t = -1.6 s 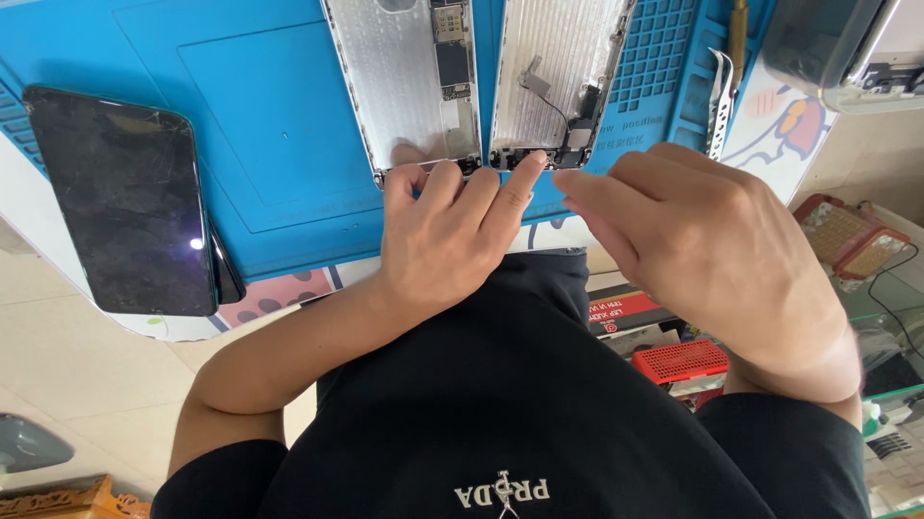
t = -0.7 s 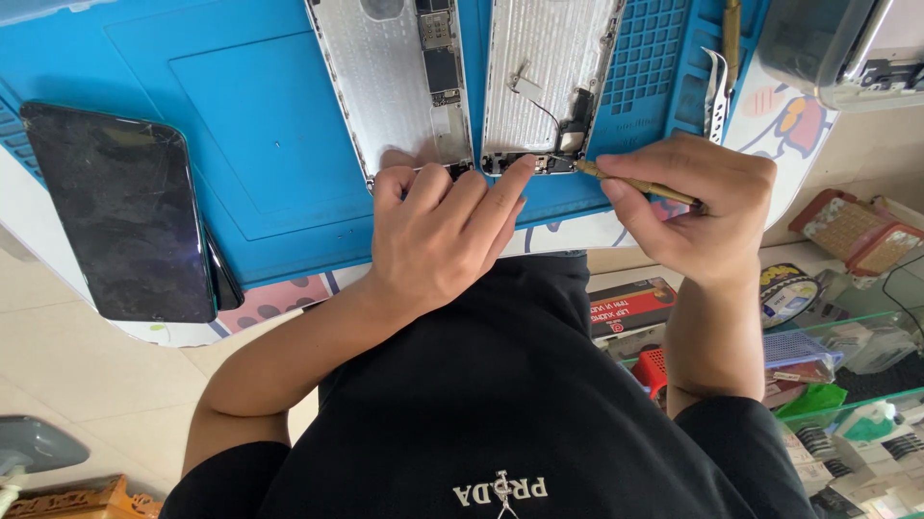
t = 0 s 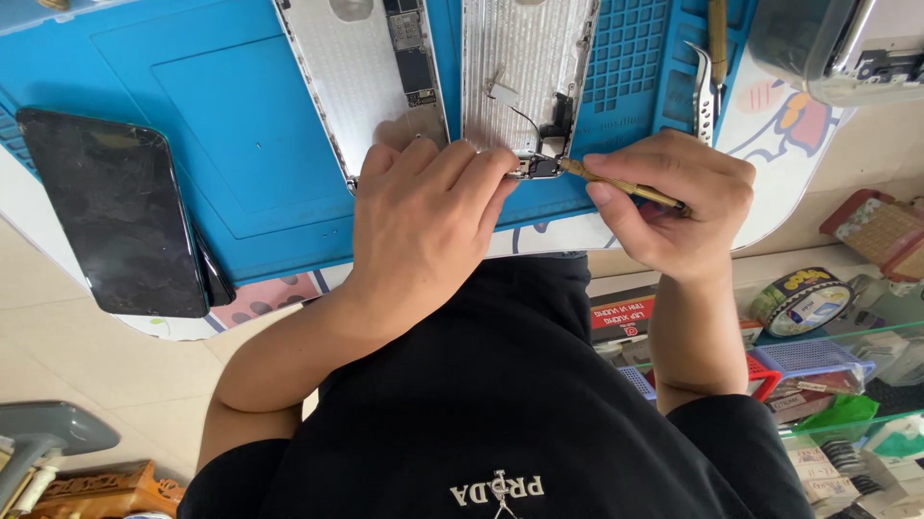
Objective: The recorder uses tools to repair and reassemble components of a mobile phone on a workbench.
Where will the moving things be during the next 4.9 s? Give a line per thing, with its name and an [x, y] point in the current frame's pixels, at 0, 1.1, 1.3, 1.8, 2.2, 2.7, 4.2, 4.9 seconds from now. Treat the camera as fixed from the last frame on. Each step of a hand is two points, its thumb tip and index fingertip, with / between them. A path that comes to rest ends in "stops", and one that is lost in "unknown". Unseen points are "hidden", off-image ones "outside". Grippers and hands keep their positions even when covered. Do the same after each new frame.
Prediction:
gold precision screwdriver: [624, 186] [621, 183] [622, 184] [631, 174] [634, 174] [635, 172] [639, 177] [644, 176]
left hand: [516, 186]/[505, 163] [514, 153]/[495, 161] [504, 141]/[483, 146] [521, 168]/[515, 159] [519, 164]/[513, 154] [526, 168]/[515, 151] [506, 161]/[507, 151] [519, 172]/[537, 153]
right hand: [595, 176]/[603, 156] [593, 177]/[603, 156] [593, 177]/[603, 157] [609, 166]/[620, 146] [610, 166]/[622, 147] [612, 165]/[624, 147] [617, 172]/[631, 148] [623, 169]/[638, 147]

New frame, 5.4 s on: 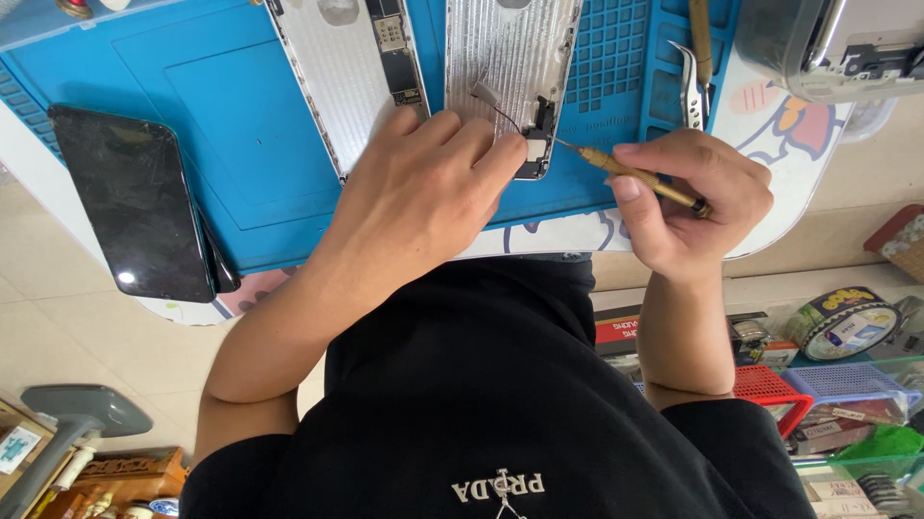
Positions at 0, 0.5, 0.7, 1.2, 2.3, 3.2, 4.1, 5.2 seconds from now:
gold precision screwdriver: [640, 177] [640, 194] [638, 169] [585, 183] [550, 210] [489, 189] [502, 186] [562, 113]
curved silver tweezers: [692, 91] [692, 91] [692, 91] [692, 91] [692, 91] [692, 91] [692, 91] [688, 124]
left hand: [495, 176]/[499, 151] [491, 219]/[490, 179] [494, 229]/[492, 170] [480, 208]/[485, 164] [460, 205]/[481, 155] [449, 200]/[469, 156] [446, 196]/[472, 155] [467, 201]/[481, 157]
right hand: [620, 167]/[632, 146] [602, 192]/[623, 173] [629, 169]/[626, 158] [548, 185]/[565, 163] [526, 208]/[525, 183] [514, 230]/[504, 170] [537, 230]/[509, 186] [676, 113]/[690, 79]

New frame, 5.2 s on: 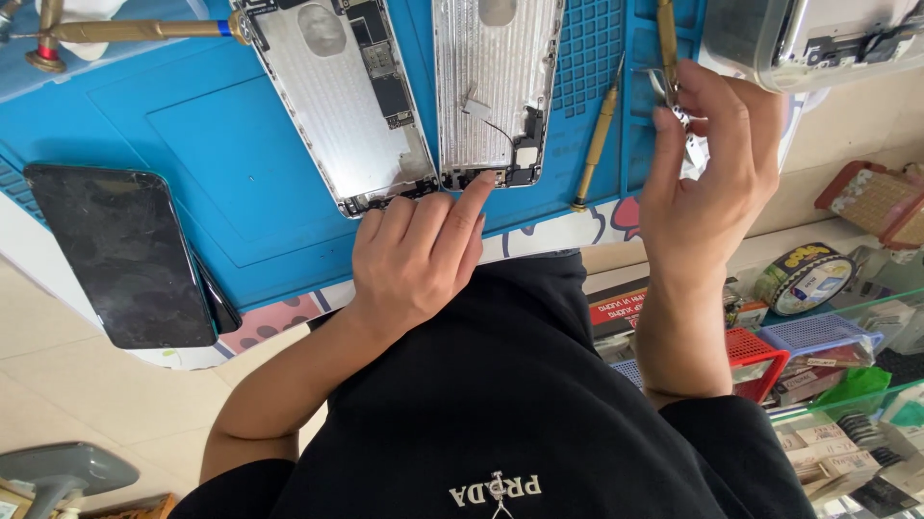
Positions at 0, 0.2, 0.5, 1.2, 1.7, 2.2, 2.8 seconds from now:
curved silver tweezers: [684, 123] [686, 129] [540, 181] [564, 192] stops
right hand: [669, 112]/[685, 81] [688, 124]/[705, 108] [558, 190]/[555, 174] [558, 199]/[532, 178] stops

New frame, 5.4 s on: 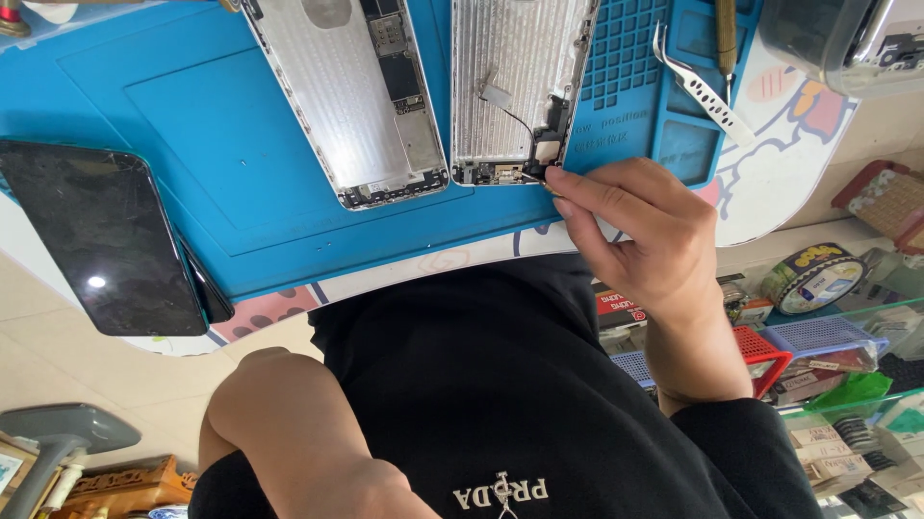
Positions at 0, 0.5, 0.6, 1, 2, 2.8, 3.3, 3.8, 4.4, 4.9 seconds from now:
gold precision screwdriver: [556, 192] [555, 191] [558, 190] [558, 196] [557, 197] [555, 197] [557, 197] [560, 195] [677, 217] [620, 198]
right hand: [564, 197]/[557, 169] [565, 195]/[562, 169] [565, 195]/[561, 168] [566, 198]/[560, 174] [564, 200]/[560, 176] [563, 197]/[560, 174] [563, 196]/[560, 172] [566, 197]/[559, 177] [589, 218]/[597, 188] [552, 191]/[568, 177]

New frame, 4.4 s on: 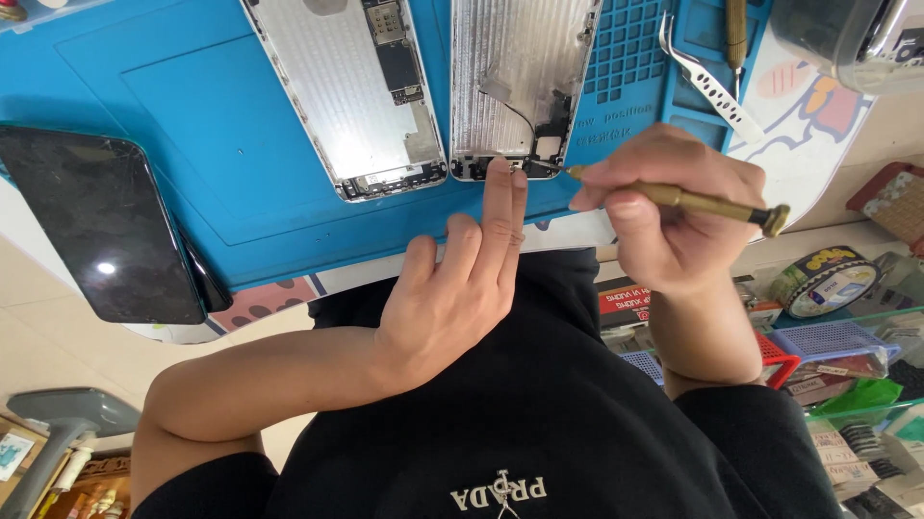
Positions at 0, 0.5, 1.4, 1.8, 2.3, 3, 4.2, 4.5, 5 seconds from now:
gold precision screwdriver: [679, 199] [621, 181] [585, 237] [547, 195] [527, 183] [573, 148] [621, 124] stops
left hand: [476, 230]/[502, 169] [484, 226]/[505, 167] [472, 221]/[500, 165] [469, 222]/[498, 167] [463, 220]/[484, 167] [480, 215]/[486, 164] [499, 187]/[465, 157] [473, 162]/[462, 147] [495, 168]/[464, 163]
right hand: [588, 200]/[597, 169] [550, 173]/[567, 159] [568, 220]/[561, 204] [584, 235]/[548, 183] [548, 223]/[533, 185] [568, 178]/[566, 152] [616, 126]/[617, 115] stops

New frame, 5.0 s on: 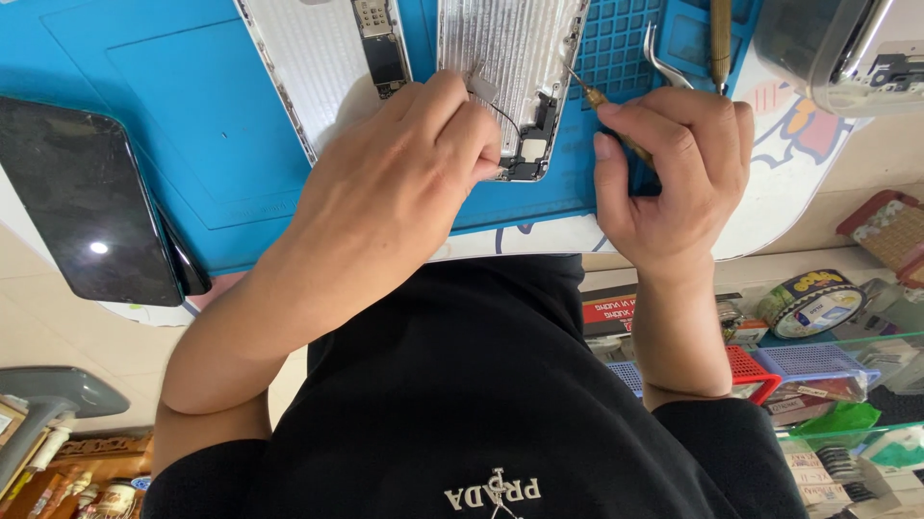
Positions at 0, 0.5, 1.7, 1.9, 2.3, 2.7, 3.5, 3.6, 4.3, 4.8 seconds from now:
small L-shaped metal bracket: hidden [356, 124] [264, 139] [250, 141] stops
left hand: [491, 165]/[461, 158] [315, 134]/[281, 146] [199, 187]/[178, 187] [422, 219]/[407, 208] [463, 175]/[467, 152] [469, 156]/[484, 122] [503, 136]/[484, 143] [507, 137]/[483, 146] [508, 109]/[468, 133] [515, 139]/[494, 138]
right hand: [610, 132]/[613, 120] [618, 124]/[623, 104] [618, 127]/[616, 105] [570, 139]/[574, 122] [520, 154]/[526, 148] [560, 150]/[576, 149] [573, 154]/[582, 148] [571, 154]/[580, 150] [574, 156]/[580, 157] [567, 159]/[570, 161]

